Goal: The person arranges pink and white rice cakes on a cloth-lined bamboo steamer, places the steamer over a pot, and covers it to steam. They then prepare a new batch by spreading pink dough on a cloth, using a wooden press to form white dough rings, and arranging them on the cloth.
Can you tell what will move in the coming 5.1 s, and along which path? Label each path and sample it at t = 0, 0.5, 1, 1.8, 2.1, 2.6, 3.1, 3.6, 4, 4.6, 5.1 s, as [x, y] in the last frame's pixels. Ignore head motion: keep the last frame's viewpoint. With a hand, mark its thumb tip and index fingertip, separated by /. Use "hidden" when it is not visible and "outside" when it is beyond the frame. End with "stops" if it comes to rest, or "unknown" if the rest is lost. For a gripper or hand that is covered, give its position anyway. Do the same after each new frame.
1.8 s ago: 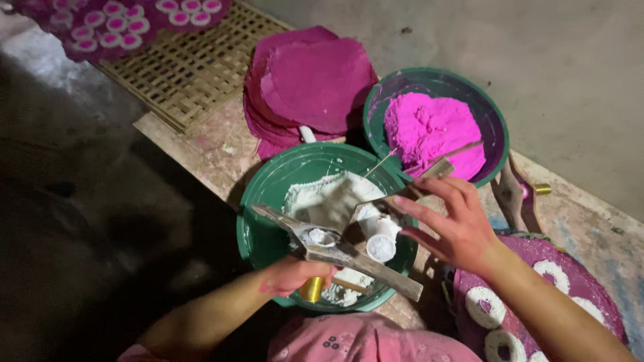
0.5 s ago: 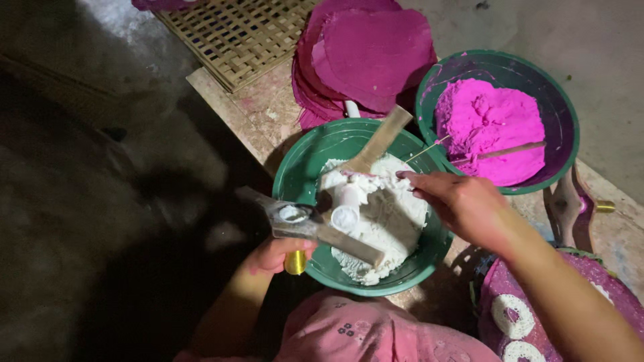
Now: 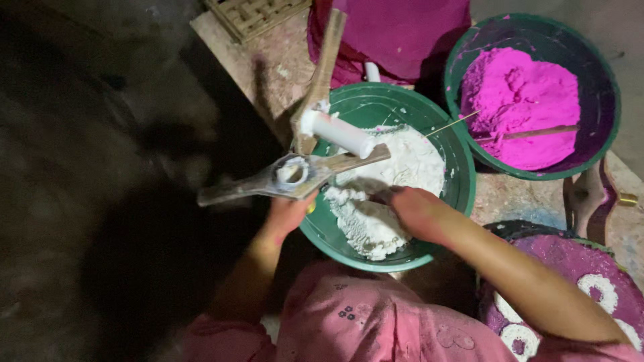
wooden dough press with brass nozzle and white plunger: [297, 171] [307, 175] [334, 179] [347, 178] [359, 180] [354, 160] [350, 142] [419, 182] [517, 323] outside outside
flat wooden spatula for white dough: [376, 199] [397, 207] [422, 216] [402, 192] [390, 173] [372, 145] [387, 178] [362, 205] [344, 224] stops
left hand: [316, 187]/[313, 169] [327, 179]/[313, 158] [350, 190]/[332, 150] [362, 199]/[368, 172] [376, 207]/[381, 170] [367, 167]/[360, 133] [366, 154]/[337, 98] [392, 204]/[400, 209] [493, 345]/[515, 318] outside [533, 343]/[554, 343]
right hand: [387, 213]/[375, 196] [369, 223]/[364, 213] [451, 229]/[428, 216] [471, 218]/[441, 189] [422, 223]/[429, 225] [400, 194]/[395, 160] [397, 196]/[396, 172] [508, 216]/[497, 159] outside outside outside

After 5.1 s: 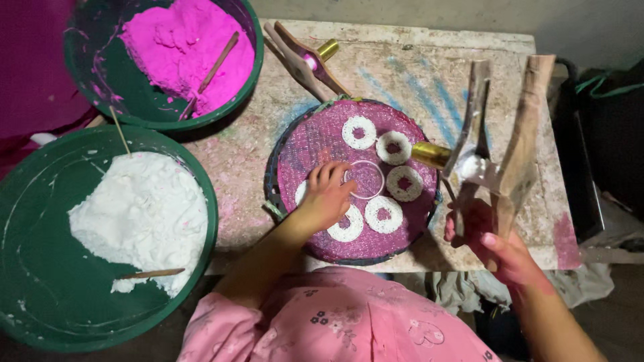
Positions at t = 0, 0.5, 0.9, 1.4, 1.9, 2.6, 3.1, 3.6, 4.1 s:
wooden dough press with brass nozzle and white plunger: [491, 166] [393, 200] [379, 174] [364, 173] [354, 162] [430, 129] [497, 163] [491, 167] [451, 153]
thin white plastic ring: [363, 180] [354, 184] [345, 187] hidden hidden [347, 161] [343, 162] [316, 167] [316, 167]
left hand: [346, 203]/[354, 189] [342, 164]/[361, 146] [307, 124]/[318, 124] [300, 130]/[308, 133] [293, 115]/[299, 119] [362, 170]/[353, 143] [354, 187]/[328, 138] [283, 185]/[270, 160] [321, 196]/[304, 154]
right hand: [487, 239]/[453, 208] [446, 235]/[403, 231] [421, 183]/[420, 221] [392, 182]/[412, 218] [377, 175]/[385, 185] [467, 157]/[459, 190] [528, 208]/[471, 191] [517, 209]/[465, 197] [477, 197]/[431, 190]

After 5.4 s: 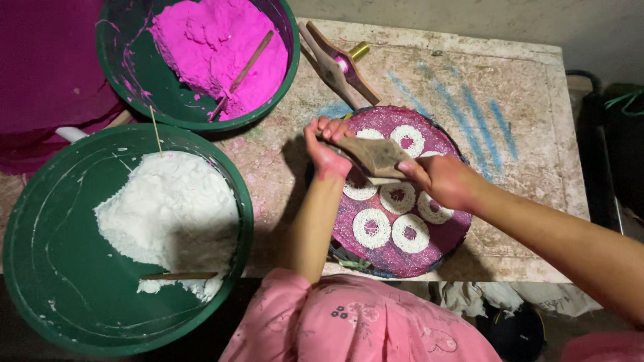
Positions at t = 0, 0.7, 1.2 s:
wooden dough press with brass nozzle and white plunger: [374, 158] [393, 165] [467, 180]
left hand: [313, 118]/[320, 131] [332, 131]/[341, 128] [356, 189]/[341, 150]
right hand: [400, 167]/[417, 186] [431, 172]/[440, 193] [498, 218]/[462, 227]

